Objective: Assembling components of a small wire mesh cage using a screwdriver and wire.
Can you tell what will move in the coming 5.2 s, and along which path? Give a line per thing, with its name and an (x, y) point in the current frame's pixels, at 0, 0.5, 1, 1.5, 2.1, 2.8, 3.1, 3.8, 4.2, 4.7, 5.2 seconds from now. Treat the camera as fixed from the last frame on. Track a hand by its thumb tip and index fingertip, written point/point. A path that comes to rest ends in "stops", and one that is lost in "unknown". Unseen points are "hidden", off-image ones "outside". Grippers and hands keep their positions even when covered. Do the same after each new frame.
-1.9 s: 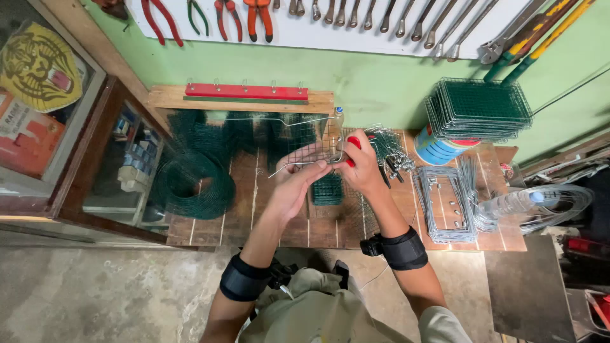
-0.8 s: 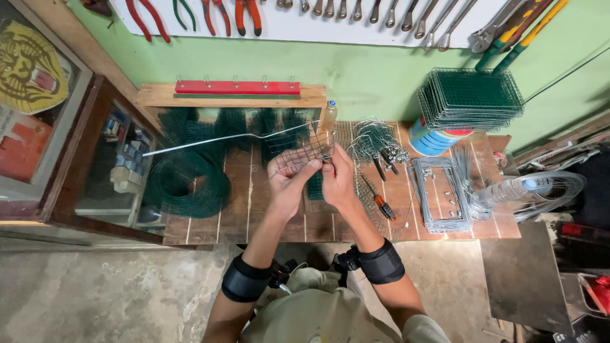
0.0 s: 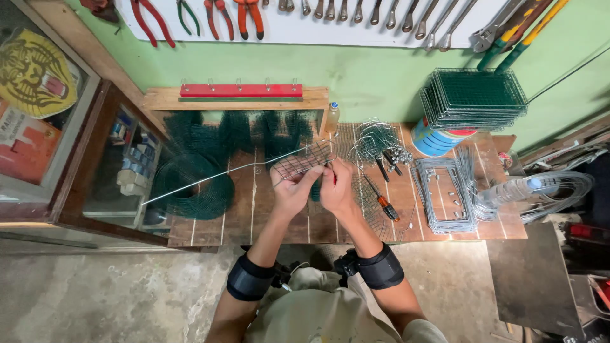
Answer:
small mesh panel with bent wire frame: (302, 162) (301, 136) (324, 157) (335, 155) (374, 123) (388, 120) (395, 120) (403, 118) (402, 117) (399, 112) (396, 113)
red-handled pliers: (333, 172) (334, 163) (381, 152) (391, 151) (416, 157) (417, 158) (424, 159) (439, 148) (444, 141) (434, 151) (407, 157)
left hand: (319, 168)/(320, 160) (311, 152)/(306, 141) (323, 169)/(322, 149) (331, 146)/(329, 152) (383, 147)/(369, 129) (393, 142)/(384, 131) (398, 142)/(390, 131) (387, 148)/(385, 138) (385, 142)/(381, 133) (389, 151)/(384, 129) (387, 150)/(381, 129)
right hand: (324, 166)/(326, 169) (326, 158)/(324, 160) (369, 142)/(361, 140) (375, 139)/(370, 148) (409, 141)/(399, 149) (414, 144)/(405, 144) (420, 146)/(410, 143) (436, 131)/(425, 134) (437, 127)/(426, 131) (422, 145)/(414, 150) (400, 152)/(401, 163)

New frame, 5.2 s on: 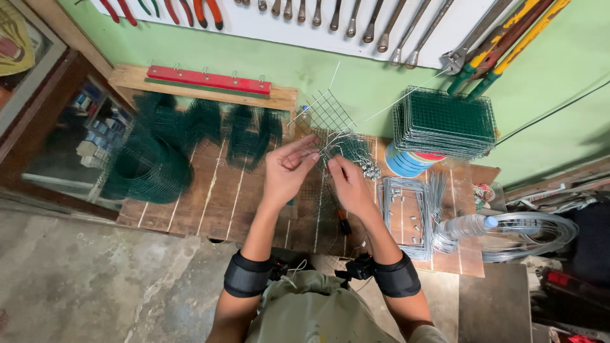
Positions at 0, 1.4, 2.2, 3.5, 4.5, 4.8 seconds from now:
small mesh panel with bent wire frame: (330, 120) (336, 130) (340, 129) (344, 147) (315, 132) (297, 120)
red-handled pliers: (339, 168) (341, 170) (350, 166) (353, 162) (361, 165) (332, 163)
left hand: (315, 157)/(312, 135) (322, 159)/(320, 143) (327, 169)/(326, 145) (331, 177)/(334, 153) (296, 158)/(295, 137) (285, 149)/(260, 142)
right hand: (331, 161)/(334, 173) (333, 164)/(335, 175) (336, 166)/(343, 157) (339, 178)/(345, 156) (354, 155)/(343, 152) (329, 150)/(318, 150)

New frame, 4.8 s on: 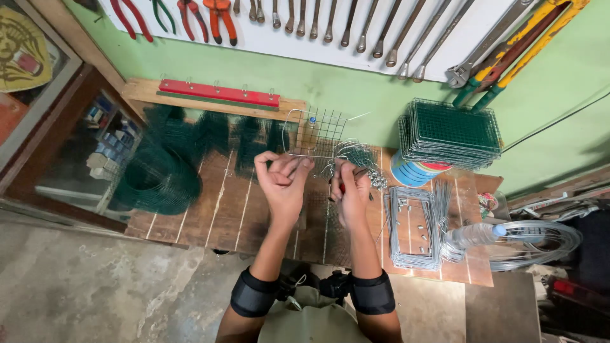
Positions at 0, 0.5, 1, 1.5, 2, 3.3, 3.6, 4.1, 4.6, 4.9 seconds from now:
small mesh panel with bent wire frame: (317, 135) (283, 136) (256, 140) (247, 134) (236, 130) (240, 143) (235, 137) (230, 137) (233, 141) (234, 141)
red-handled pliers: (350, 177) (318, 178) (297, 179) (291, 173) (284, 172) (283, 164) (279, 168) (284, 153) (279, 156) (277, 157)
left hand: (306, 163)/(282, 156) (290, 158)/(287, 151) (271, 156)/(267, 153) (263, 152)/(255, 146) (252, 148)/(245, 141) (259, 156)/(254, 151) (250, 151)/(243, 140) (245, 155)/(241, 139) (247, 160)/(248, 147) (246, 161)/(248, 150)
right hand: (347, 165)/(336, 164) (315, 161)/(306, 157) (292, 164)/(286, 160) (283, 159)/(275, 154) (269, 160)/(267, 149) (270, 153)/(272, 154) (265, 162)/(272, 156) (264, 160)/(281, 143) (260, 167)/(279, 148) (258, 168)/(277, 149)

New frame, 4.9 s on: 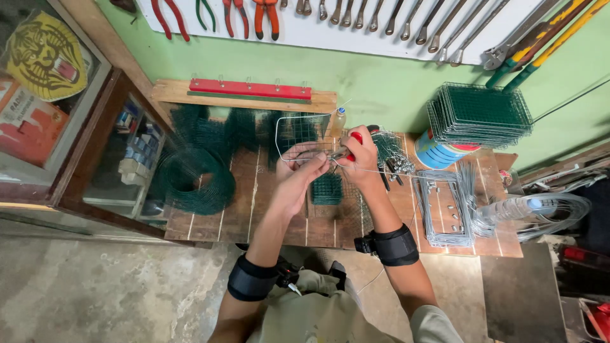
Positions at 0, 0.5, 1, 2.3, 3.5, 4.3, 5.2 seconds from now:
small mesh panel with bent wire frame: (305, 137) (290, 138) (294, 144) (304, 136) (311, 135) (369, 132) (390, 132)
red-handled pliers: (347, 150) (333, 161) (328, 165) (351, 148) (350, 179) (406, 171) (425, 166)
left hand: (321, 156)/(317, 145) (311, 152)/(303, 144) (317, 154)/(310, 146) (319, 155)/(316, 138) (331, 153)/(319, 132) (369, 162)/(364, 133) (388, 153)/(388, 135)
right hand: (332, 161)/(343, 142) (327, 158)/(330, 157) (327, 158)/(321, 172) (337, 167)/(347, 147) (335, 172)/(342, 166) (401, 157)/(394, 162) (415, 156)/(407, 157)

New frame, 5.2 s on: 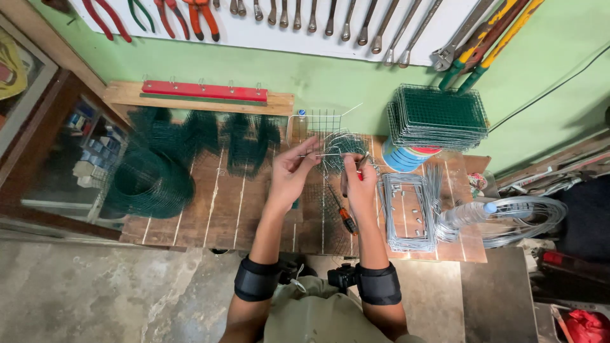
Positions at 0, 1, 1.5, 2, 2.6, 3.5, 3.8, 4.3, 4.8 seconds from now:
small mesh panel with bent wire frame: (319, 134) (335, 139) (334, 156) (342, 141) (335, 138) (340, 151) (342, 153) (342, 155) (342, 149)
red-handled pliers: (359, 169) (347, 171) (350, 174) (366, 156) (351, 170) (352, 174) stops
left hand: (313, 156)/(315, 137) (335, 158)/(335, 143) (335, 162)/(343, 161) (343, 168)/(340, 147) (337, 165)/(334, 149) (338, 171)/(338, 159) (340, 171)/(342, 161) (341, 174)/(343, 163) (338, 170)/(336, 154)
right hand: (348, 158)/(342, 160) (346, 163)/(338, 180) (347, 162)/(340, 179) (347, 168)/(359, 149) (343, 163)/(345, 166) (346, 172)/(340, 168) (353, 176)/(335, 172) (353, 175)/(337, 185) (346, 172)/(345, 175)

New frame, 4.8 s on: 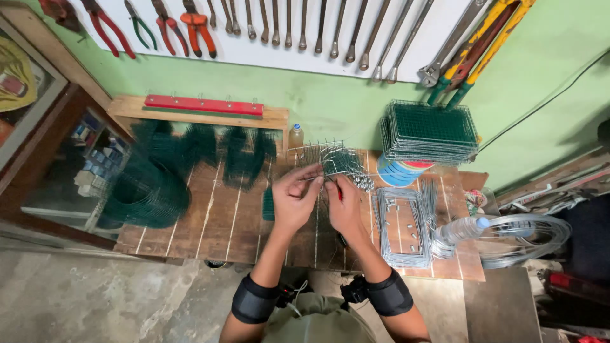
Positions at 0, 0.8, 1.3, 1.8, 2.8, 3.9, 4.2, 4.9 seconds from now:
small mesh panel with bent wire frame: (325, 160) (325, 167) (323, 165) (321, 164) (319, 161) (318, 155) (309, 154) (277, 150)
red-handled pliers: (336, 188) (348, 179) (343, 183) (340, 186) (339, 190) (351, 183) (343, 183) (308, 179)
left hand: (319, 180)/(317, 165) (320, 182)/(320, 164) (318, 183)/(319, 168) (318, 184)/(316, 166) (318, 185)/(314, 164) (314, 187)/(308, 159) (305, 186)/(302, 160) (268, 168)/(265, 153)
right hand: (329, 182)/(330, 186) (329, 185)/(341, 172) (325, 187)/(340, 177) (330, 187)/(332, 186) (328, 187)/(335, 186) (345, 168)/(336, 173) (337, 169)/(330, 173) (299, 167)/(292, 167)

